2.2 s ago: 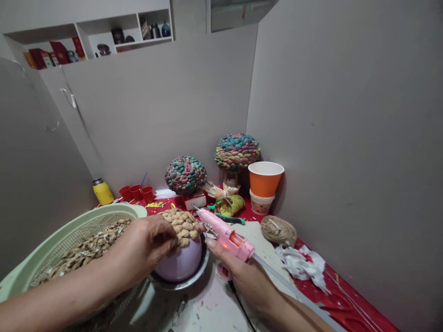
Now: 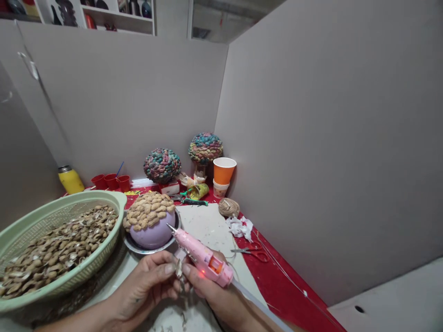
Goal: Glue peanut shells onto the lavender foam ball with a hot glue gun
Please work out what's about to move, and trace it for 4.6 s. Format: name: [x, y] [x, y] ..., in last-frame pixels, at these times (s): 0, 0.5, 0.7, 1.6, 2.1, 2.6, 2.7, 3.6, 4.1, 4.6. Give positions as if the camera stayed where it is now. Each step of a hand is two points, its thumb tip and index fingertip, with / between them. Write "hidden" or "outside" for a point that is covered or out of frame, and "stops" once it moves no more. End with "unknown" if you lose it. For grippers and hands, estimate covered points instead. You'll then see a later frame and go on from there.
pink hot glue gun: [203, 257] [198, 260] [199, 264] [209, 259] [202, 260] [211, 254] [211, 245] [201, 220] [199, 243] [196, 248]
peanut shell piece: [179, 270] [178, 267] [179, 265] [177, 264] [182, 270] [173, 256] [170, 252] [162, 237] [154, 226] [155, 227]
left hand: [179, 267]/[179, 270] [178, 269]/[176, 269] [179, 270]/[177, 268] [175, 264]/[174, 264] [184, 270]/[181, 268] [173, 257]/[171, 254] [170, 254]/[168, 251] [162, 236]/[160, 236] [154, 229]/[152, 226] [156, 230]/[155, 228]
right hand: [179, 264]/[184, 275] [173, 267]/[179, 267] [178, 267]/[179, 267] [186, 264]/[190, 271] [181, 270]/[183, 270] [190, 255]/[196, 267] [193, 245]/[196, 259] [190, 223]/[189, 233] [183, 256]/[199, 255] [180, 257]/[196, 255]

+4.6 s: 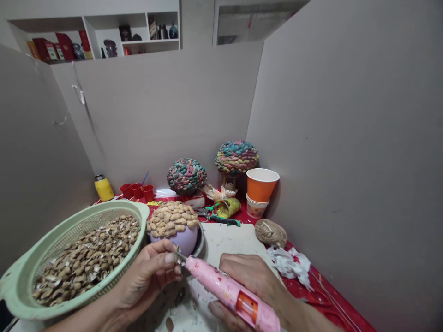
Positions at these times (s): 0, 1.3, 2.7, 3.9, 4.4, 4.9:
left hand: [178, 257]/[177, 252] [178, 259]/[177, 255] [174, 253]/[172, 249] [173, 248]/[170, 243] [180, 255]/[176, 251] [179, 254]/[175, 251]
right hand: [207, 301]/[228, 301] [208, 286]/[229, 293] [209, 285]/[229, 296] [211, 289]/[228, 301] [207, 289]/[226, 298] [206, 291]/[225, 297]

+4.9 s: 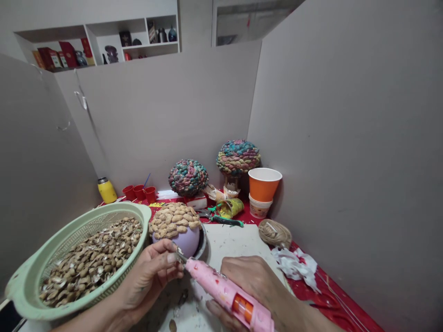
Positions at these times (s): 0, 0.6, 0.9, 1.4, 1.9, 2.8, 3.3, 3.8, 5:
pink hot glue gun: [226, 291] [224, 296] [224, 298] [223, 298] [225, 295] [238, 253] [237, 242] stops
peanut shell piece: [178, 253] [178, 251] [178, 250] [176, 249] [174, 248] [151, 230] [175, 224] [179, 224] [175, 224]
left hand: [180, 256]/[177, 253] [178, 253]/[175, 249] [178, 253]/[174, 248] [176, 251]/[174, 245] [174, 249]/[172, 242] [155, 238]/[154, 233] [177, 226]/[178, 231] [176, 222]/[173, 230] [168, 220]/[177, 217]
right hand: [208, 293]/[228, 299] [205, 296]/[228, 301] [208, 300]/[227, 299] [209, 303]/[227, 301] [207, 293]/[227, 297] [249, 267]/[250, 259] [212, 224]/[212, 222] [195, 210]/[190, 210] [192, 218]/[186, 214]

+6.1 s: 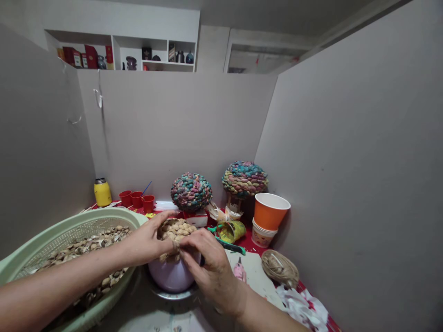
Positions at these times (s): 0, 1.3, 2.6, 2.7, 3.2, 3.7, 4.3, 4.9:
left hand: [177, 243]/[181, 214] [173, 243]/[180, 218] [179, 246]/[181, 219] [179, 246]/[181, 219] [171, 219]/[170, 199] outside/[203, 323] [194, 316]/[183, 327] outside
right hand: [183, 249]/[178, 250] [196, 257]/[187, 255] [196, 261]/[187, 256] [199, 258]/[191, 251] [220, 268]/[213, 261] outside [199, 310]/[189, 316] [204, 270]/[194, 262]

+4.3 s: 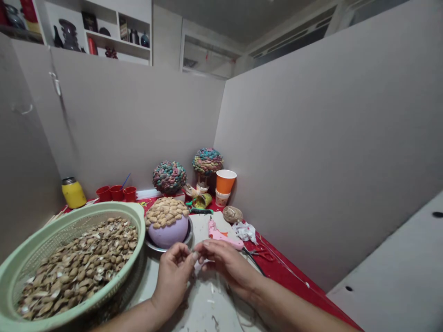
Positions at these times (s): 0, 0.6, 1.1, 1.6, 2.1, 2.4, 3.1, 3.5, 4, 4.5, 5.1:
left hand: [199, 248]/[193, 259] [211, 300]/[211, 300] [172, 186]/[168, 188] [182, 198]/[180, 200] [180, 200]/[180, 201] [180, 200]/[180, 201] [180, 198]/[181, 203] [179, 198]/[180, 203] [178, 197]/[180, 203] [173, 188]/[178, 199] [170, 183]/[175, 193]
right hand: [202, 242]/[196, 250] [203, 218]/[196, 216] [185, 204]/[185, 206] [181, 212]/[179, 215] [177, 216]/[178, 219] [176, 217]/[177, 220] [177, 216]/[178, 221] [183, 212]/[177, 211] [182, 232]/[171, 214] [179, 237]/[168, 216] [197, 239]/[185, 223]

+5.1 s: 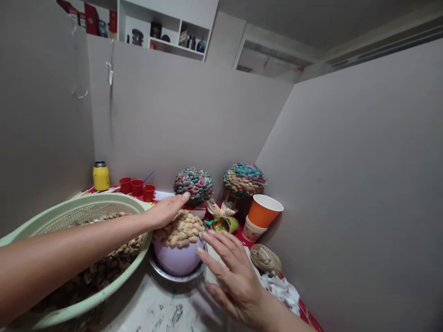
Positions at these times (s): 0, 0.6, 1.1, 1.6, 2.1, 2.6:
left hand: [191, 193]/[194, 205] [227, 327]/[209, 318] outside outside outside outside
right hand: [208, 281]/[196, 252] outside/[207, 325] outside outside outside outside

